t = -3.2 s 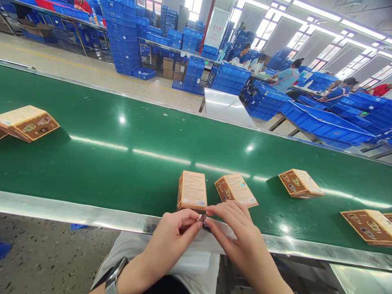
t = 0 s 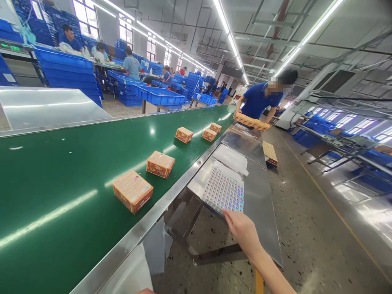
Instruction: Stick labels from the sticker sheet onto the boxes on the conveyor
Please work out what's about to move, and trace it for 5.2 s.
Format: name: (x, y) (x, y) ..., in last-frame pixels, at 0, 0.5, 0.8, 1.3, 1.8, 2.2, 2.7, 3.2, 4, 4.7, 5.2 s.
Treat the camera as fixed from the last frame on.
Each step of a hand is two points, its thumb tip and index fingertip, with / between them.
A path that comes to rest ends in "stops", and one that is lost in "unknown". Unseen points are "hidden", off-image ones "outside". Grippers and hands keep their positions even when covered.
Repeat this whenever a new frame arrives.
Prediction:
holographic sticker sheet: (224, 193) (155, 263) outside outside outside outside outside outside outside outside outside

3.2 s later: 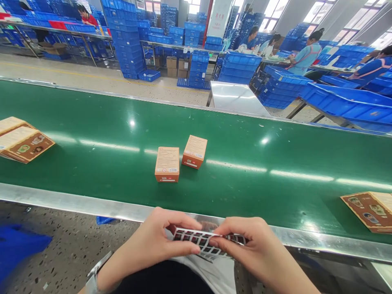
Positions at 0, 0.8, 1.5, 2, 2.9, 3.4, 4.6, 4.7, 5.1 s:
holographic sticker sheet: (201, 243) (203, 248) (204, 241) (203, 239) (199, 233) (194, 234) (208, 246) (213, 241) (217, 250)
left hand: (199, 246)/(202, 237) (198, 229)/(202, 232) (190, 223)/(194, 226) (191, 220)/(198, 225) (185, 213)/(192, 219) (187, 211)/(189, 221) (204, 226)/(208, 240) (207, 229)/(213, 240) (215, 237)/(221, 247)
right hand: (210, 239)/(208, 250) (215, 237)/(214, 247) (222, 232)/(221, 243) (224, 232)/(221, 239) (236, 222)/(230, 226) (252, 204)/(241, 201) (259, 228)/(250, 224) (254, 232)/(244, 226) (276, 221)/(274, 227)

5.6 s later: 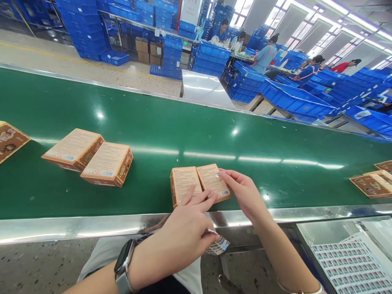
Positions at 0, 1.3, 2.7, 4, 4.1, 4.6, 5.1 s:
holographic sticker sheet: (216, 244) (215, 238) (203, 233) (202, 232) (204, 233) (208, 222) (200, 224)
left hand: (219, 237)/(215, 245) (210, 217)/(214, 226) (215, 203)/(215, 212) (226, 204)/(221, 209) (229, 203)/(222, 210) (218, 189)/(221, 191) (217, 183)/(217, 191)
right hand: (217, 172)/(215, 174) (242, 214)/(239, 221) (250, 200)/(244, 198) (227, 161)/(230, 164) (230, 160)/(237, 161) (245, 195)/(238, 191) (249, 168)/(248, 175)

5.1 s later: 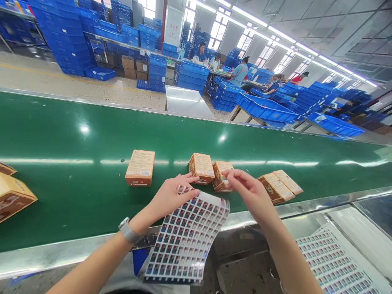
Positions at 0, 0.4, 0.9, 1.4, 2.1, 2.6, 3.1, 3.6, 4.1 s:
holographic sticker sheet: (186, 235) (180, 239) (189, 238) (198, 228) (181, 226) (182, 237) (188, 235) (199, 233) (182, 245)
left hand: (200, 191)/(201, 199) (209, 195)/(209, 198) (220, 195)/(230, 184) (228, 192)/(230, 191) (189, 186)/(186, 197) (204, 194)/(201, 199) (214, 194)/(211, 199) (221, 191)/(219, 197) (184, 199)/(183, 211)
right hand: (226, 174)/(227, 180) (214, 155)/(214, 159) (222, 156)/(221, 157) (231, 149)/(230, 151) (219, 191)/(216, 195) (214, 156)/(215, 160) (218, 156)/(217, 158) (233, 150)/(232, 152) (229, 208)/(224, 206)

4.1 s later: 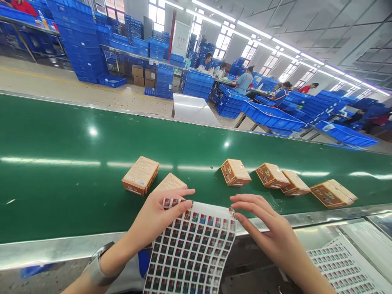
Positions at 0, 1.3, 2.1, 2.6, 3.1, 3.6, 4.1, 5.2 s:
holographic sticker sheet: (191, 247) (194, 257) (204, 249) (185, 241) (193, 237) (196, 239) (206, 235) (163, 251)
left hand: (193, 202)/(192, 215) (196, 247)/(195, 263) (211, 231)/(213, 238) (192, 227)/(186, 229) (208, 206)/(205, 209) (216, 201)/(215, 206) (225, 202)/(238, 197) (160, 221)/(161, 234)
right hand: (237, 214)/(232, 212) (210, 185)/(207, 186) (228, 176)/(228, 179) (197, 212)/(189, 211) (230, 173)/(231, 179) (229, 167)/(231, 172) (238, 171)/(237, 173) (169, 215)/(163, 211)

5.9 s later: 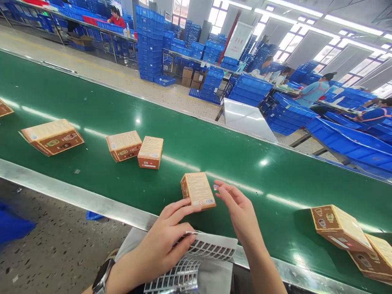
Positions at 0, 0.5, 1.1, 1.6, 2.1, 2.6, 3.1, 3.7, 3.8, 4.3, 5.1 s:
holographic sticker sheet: (195, 260) (209, 259) (218, 264) (211, 253) (190, 251) (196, 243) (202, 243) (211, 245) (206, 247) (202, 241) (197, 263)
orange-brown carton: (124, 145) (124, 145) (124, 145) (124, 145) (124, 145) (124, 145) (124, 145) (124, 145) (124, 145) (124, 145) (219, 207)
left hand: (191, 230)/(193, 244) (204, 235)/(205, 249) (217, 240)/(214, 256) (210, 223)/(201, 240) (193, 204)/(189, 221) (209, 194)/(204, 206) (218, 198)/(213, 211) (217, 198)/(206, 212) (216, 199)/(204, 212) (211, 193)/(204, 206) (211, 241)/(216, 256)
right hand: (219, 189)/(215, 192) (218, 186)/(218, 191) (229, 185)/(238, 189) (217, 225)/(211, 217) (214, 207)/(211, 210) (215, 160)/(214, 164) (224, 164)/(223, 169) (227, 186)/(224, 184) (219, 195)/(214, 193) (230, 178)/(230, 176) (235, 195)/(229, 198)

